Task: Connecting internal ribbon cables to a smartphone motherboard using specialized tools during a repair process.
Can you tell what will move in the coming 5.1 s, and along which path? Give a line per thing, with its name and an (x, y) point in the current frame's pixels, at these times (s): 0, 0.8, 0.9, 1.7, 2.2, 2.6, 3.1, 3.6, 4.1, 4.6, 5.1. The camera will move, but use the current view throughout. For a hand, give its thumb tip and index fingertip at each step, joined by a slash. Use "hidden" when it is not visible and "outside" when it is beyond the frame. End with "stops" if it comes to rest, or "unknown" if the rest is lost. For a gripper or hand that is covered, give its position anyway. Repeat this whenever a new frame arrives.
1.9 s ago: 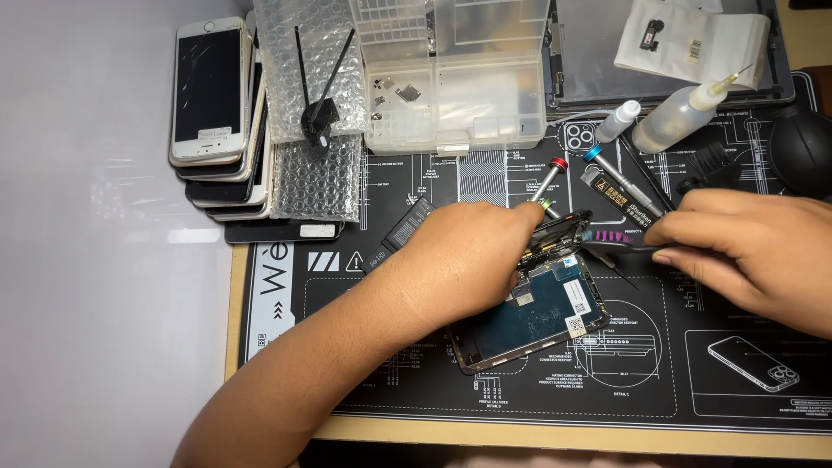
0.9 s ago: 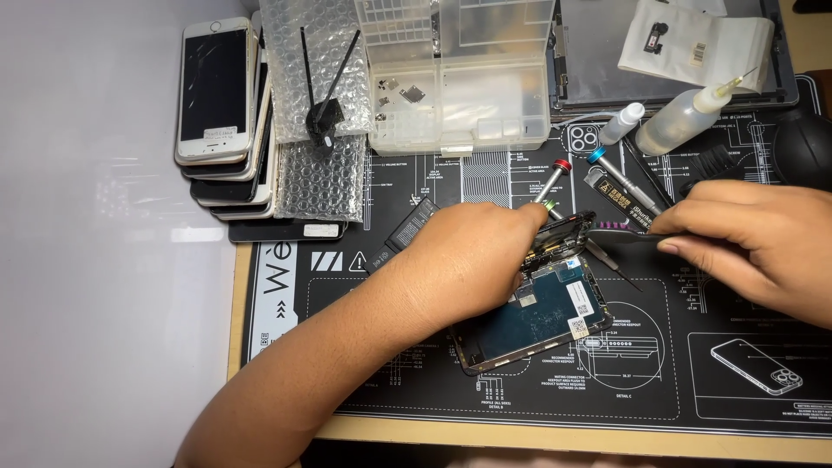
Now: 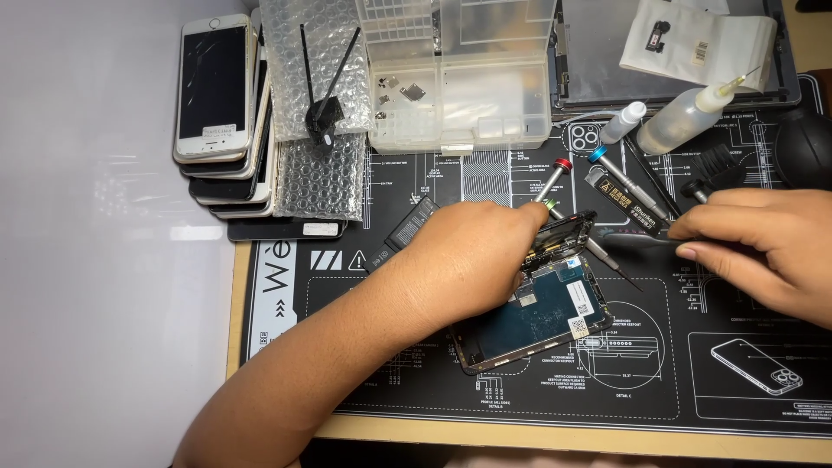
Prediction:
purple and black toothbrush: (664, 239) (661, 209) (657, 221) (650, 231) (645, 243) (634, 232) (515, 296) (537, 278) (636, 225) (508, 322) (495, 296)
left hand: (493, 261)/(516, 239) (497, 262)/(516, 239) (506, 272)/(516, 239) (521, 267)/(512, 249) (507, 259)/(524, 279) (499, 249)/(530, 265) (500, 251)/(527, 283) (508, 251)/(533, 267) (476, 272)/(530, 279) (476, 272)/(512, 292) (479, 276)/(522, 293)
right hand: (683, 247)/(666, 242) (683, 224)/(667, 212) (679, 234)/(664, 224) (669, 243)/(654, 224) (666, 249)/(644, 237) (659, 241)/(642, 224) (577, 298)/(535, 286) (603, 288)/(561, 268) (697, 247)/(655, 222) (569, 329)/(532, 309) (553, 314)/(515, 293)

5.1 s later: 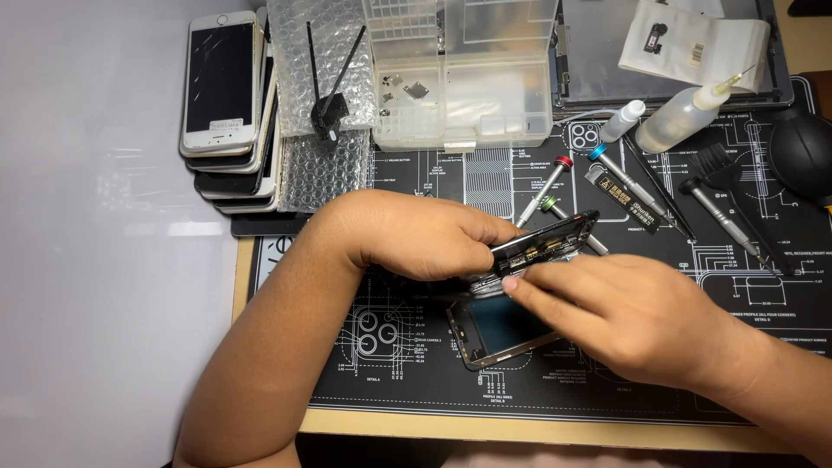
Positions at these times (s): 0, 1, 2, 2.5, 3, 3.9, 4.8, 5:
purple and black toothbrush: (497, 287) (504, 296) (694, 228) (682, 222) (670, 229) (728, 201) (736, 158) (736, 158)
left hand: (482, 267)/(523, 284) (482, 262)/(524, 279) (484, 260)/(531, 276) (486, 259)/(527, 274) (485, 261)/(528, 275) (485, 261)/(528, 274) (489, 267)/(496, 274) (496, 269)/(495, 272)
right hand: (554, 305)/(516, 285) (556, 316)/(513, 291) (727, 244)/(691, 233) (715, 234)/(684, 226) (703, 239)/(675, 229) (759, 230)/(744, 222) (668, 208)/(671, 180) (687, 214)/(675, 182)

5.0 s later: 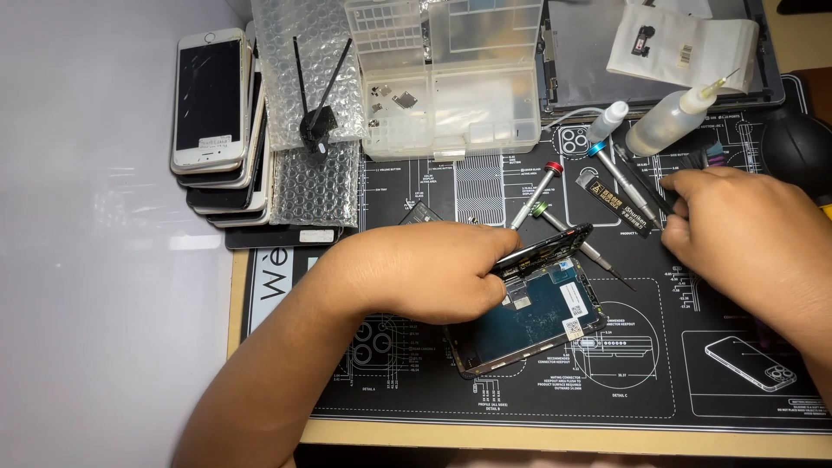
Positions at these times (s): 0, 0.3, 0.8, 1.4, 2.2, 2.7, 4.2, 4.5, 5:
thin black pry tool: (654, 192) (659, 197) (678, 190) (702, 203) (703, 239) (688, 275) (672, 275) stops
left hand: (486, 281)/(487, 282) (493, 272)/(483, 272) (503, 263)/(498, 257) stops
right hand: (682, 218)/(670, 185) (689, 245)/(692, 207) (697, 234)/(708, 206) (633, 209)/(637, 199) (664, 215)/(690, 205) (639, 248)/(665, 237) (620, 249)/(632, 243) (616, 252)/(631, 242) (614, 253)/(627, 244)

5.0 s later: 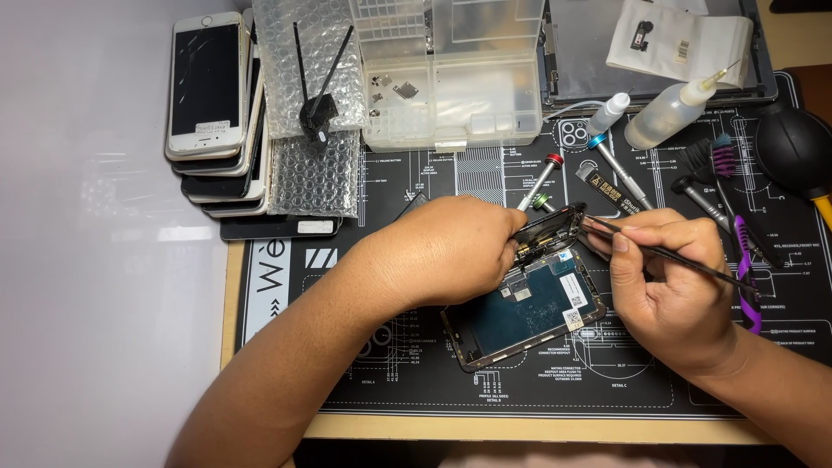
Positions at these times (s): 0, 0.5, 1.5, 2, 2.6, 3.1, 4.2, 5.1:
thin black pry tool: (673, 255) (668, 251) (655, 246) (648, 236) (642, 233) (643, 230) (639, 198) (644, 223)
right hand: (616, 240)/(628, 231) (613, 238)/(624, 231) (604, 239)/(614, 231) (597, 241)/(609, 227) (597, 240)/(602, 229) (596, 238)/(605, 236) (591, 226)/(603, 207) (588, 241)/(594, 232)

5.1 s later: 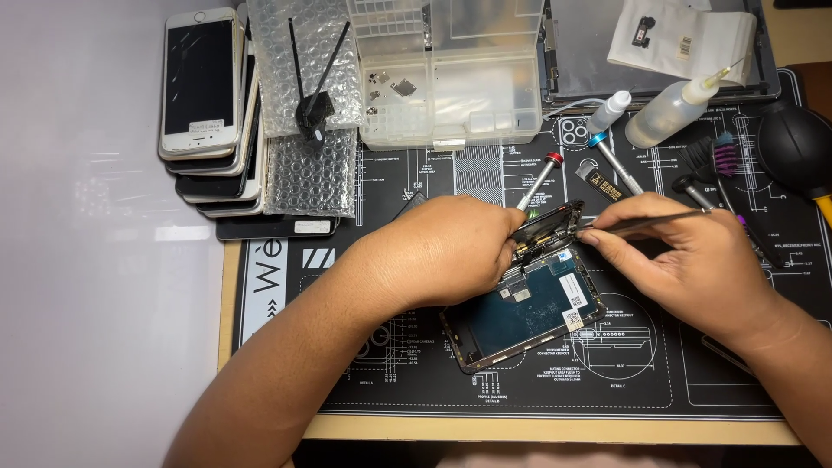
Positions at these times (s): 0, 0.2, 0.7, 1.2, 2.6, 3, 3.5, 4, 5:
thin black pry tool: (645, 222) (650, 239) (664, 247) (667, 256) (662, 224) (667, 230) (659, 238) (636, 236) (620, 238)
right hand: (588, 240)/(595, 231) (594, 247)/(595, 230) (612, 259)/(600, 241) (627, 254)/(595, 246) (637, 231)/(633, 222) (653, 229)/(630, 230) (667, 250)/(663, 236) (658, 243)/(631, 227) (645, 240)/(623, 234)

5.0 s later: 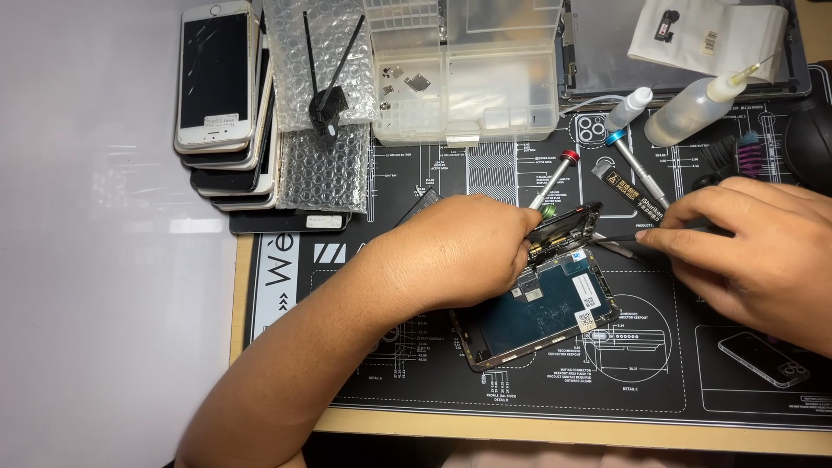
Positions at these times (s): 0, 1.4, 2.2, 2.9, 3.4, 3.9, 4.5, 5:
thin black pry tool: (637, 241) (627, 240) (659, 234) (658, 233) (637, 233) (629, 238) (651, 221) (662, 226)
left hand: (514, 246)/(515, 245) (515, 244)/(515, 244) (515, 244)/(513, 246) (521, 247)/(512, 249) (521, 247)/(514, 249) (516, 246)/(518, 248) (521, 249)/(517, 251) (561, 251)/(517, 268)
right hand: (663, 243)/(640, 236) (662, 246)/(629, 235) (668, 237)/(625, 237) (650, 237)/(629, 239) (655, 223)/(631, 226) (653, 245)/(641, 233) (686, 235)/(651, 226) (684, 235)/(658, 230)

